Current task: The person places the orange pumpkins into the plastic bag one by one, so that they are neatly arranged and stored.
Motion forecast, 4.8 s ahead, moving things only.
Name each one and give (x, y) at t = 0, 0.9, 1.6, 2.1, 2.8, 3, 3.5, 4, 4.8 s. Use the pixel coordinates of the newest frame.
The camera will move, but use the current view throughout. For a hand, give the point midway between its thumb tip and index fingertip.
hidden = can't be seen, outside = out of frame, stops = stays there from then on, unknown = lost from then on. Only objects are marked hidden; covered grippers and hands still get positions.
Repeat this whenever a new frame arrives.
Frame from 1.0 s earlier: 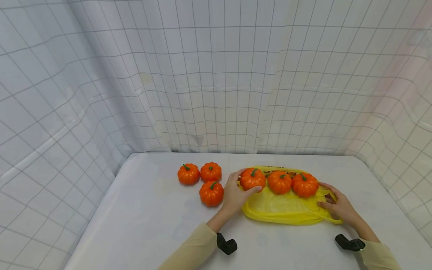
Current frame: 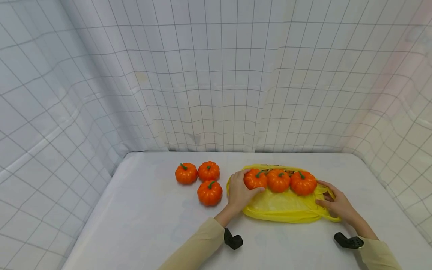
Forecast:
left hand: (250, 178) (249, 176) (248, 177) (248, 179) (246, 179) (242, 179) (223, 179) (208, 184) (203, 190)

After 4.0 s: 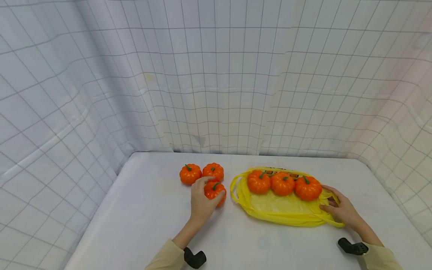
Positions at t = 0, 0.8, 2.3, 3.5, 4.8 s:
orange pumpkin: (215, 194) (214, 194) (218, 191) (273, 194) (306, 205)
left hand: (212, 185) (207, 191) (211, 189) (267, 193) (299, 204)

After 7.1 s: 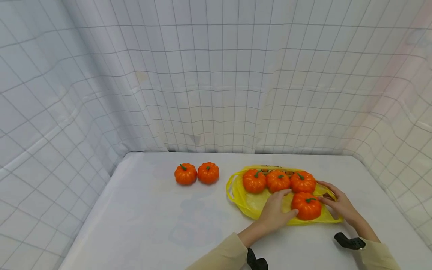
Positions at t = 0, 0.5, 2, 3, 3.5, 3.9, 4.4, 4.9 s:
orange pumpkin: (186, 174) (186, 174) (186, 174) (186, 173) (186, 173) (185, 174) (184, 173) (198, 165)
left hand: (288, 200) (266, 189) (180, 166) (180, 171) (180, 171) (181, 171) (179, 170) (194, 162)

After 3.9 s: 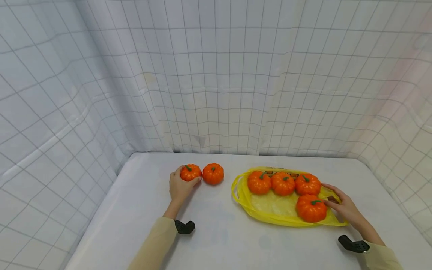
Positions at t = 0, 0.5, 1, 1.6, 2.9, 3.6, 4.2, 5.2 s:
orange pumpkin: (190, 174) (189, 173) (204, 166) (240, 173) (284, 201) (284, 205) stops
left hand: (186, 171) (184, 170) (200, 163) (238, 170) (280, 199) (278, 204) (277, 206) (253, 187)

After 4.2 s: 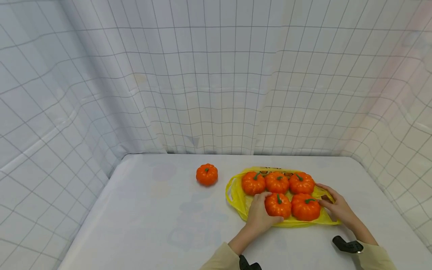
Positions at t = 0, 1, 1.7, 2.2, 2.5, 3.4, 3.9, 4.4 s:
left hand: (270, 206) (247, 187) (213, 180) (200, 172) (199, 170) (201, 172) stops

